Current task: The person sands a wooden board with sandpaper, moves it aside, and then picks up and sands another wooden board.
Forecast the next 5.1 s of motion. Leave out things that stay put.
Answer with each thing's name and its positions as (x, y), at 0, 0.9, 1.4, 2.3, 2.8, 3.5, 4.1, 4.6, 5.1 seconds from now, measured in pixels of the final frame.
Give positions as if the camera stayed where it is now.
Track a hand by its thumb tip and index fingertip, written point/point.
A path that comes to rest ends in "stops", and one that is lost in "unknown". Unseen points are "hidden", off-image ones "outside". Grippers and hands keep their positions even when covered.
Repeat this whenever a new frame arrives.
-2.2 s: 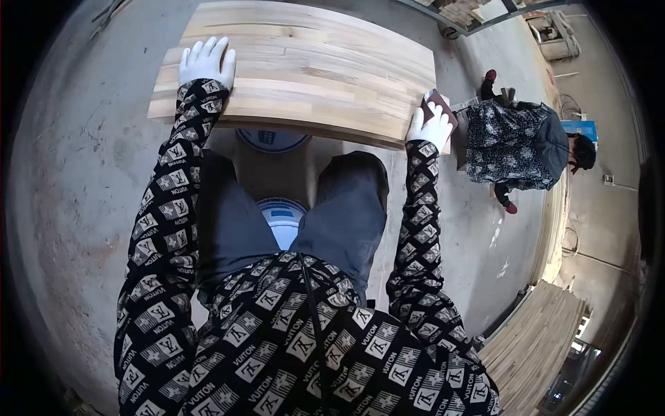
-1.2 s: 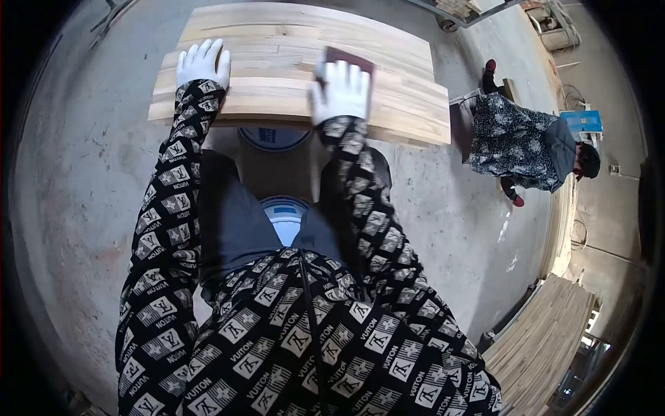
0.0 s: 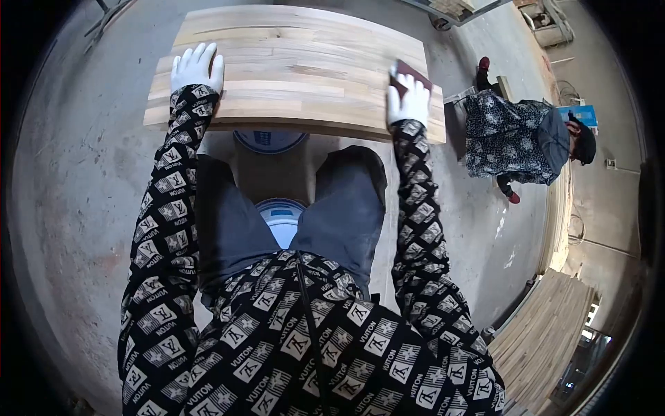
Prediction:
dark red sandpaper block: (412, 82) (424, 97) (312, 86) (400, 91) (294, 86) (328, 76) (427, 98) (359, 67) (288, 65)
right hand: (385, 89)/(395, 78) (397, 101)/(413, 89) (288, 110)/(300, 83) (372, 105)/(384, 88) (269, 105)/(284, 76) (294, 96)/(317, 72) (396, 96)/(409, 88) (332, 83)/(344, 66) (262, 82)/(278, 56)

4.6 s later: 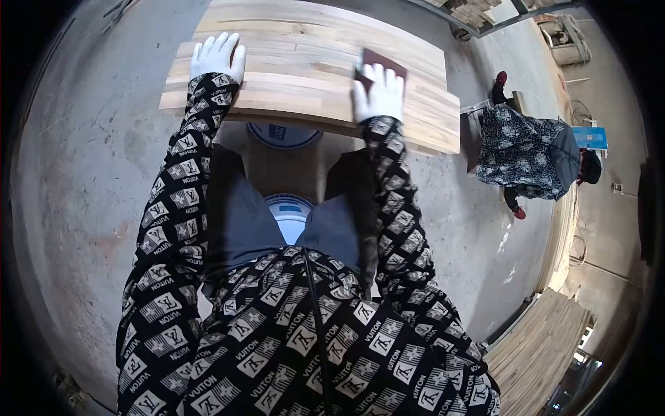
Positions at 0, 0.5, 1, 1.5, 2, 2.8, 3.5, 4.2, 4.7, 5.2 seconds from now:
dark red sandpaper block: (381, 71) (311, 62) (455, 97) (370, 64) (394, 80) (362, 83) (419, 95) (446, 103) (409, 94) (336, 86)
right hand: (354, 84)/(367, 68) (284, 76)/(302, 51) (431, 94)/(444, 86) (347, 77)/(359, 61) (363, 91)/(380, 77) (332, 98)/(350, 77) (385, 100)/(407, 89) (416, 98)/(433, 93) (379, 109)/(395, 91) (308, 102)/(327, 78)

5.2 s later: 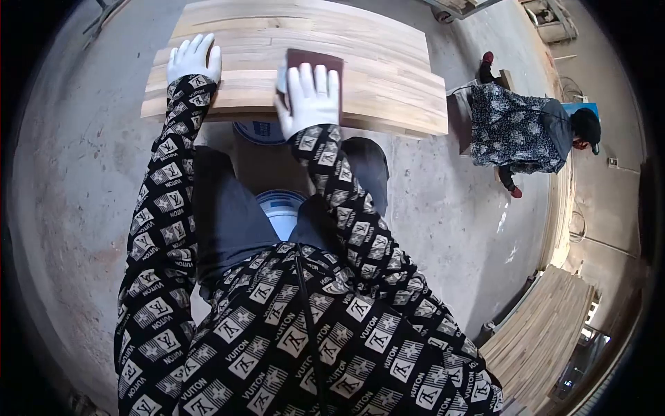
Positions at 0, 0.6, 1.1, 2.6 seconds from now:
dark red sandpaper block: (314, 75) (415, 85) (420, 79) (399, 68)
right hand: (287, 94)/(304, 68) (385, 90)/(402, 80) (392, 89)/(405, 76) (373, 81)/(385, 66)

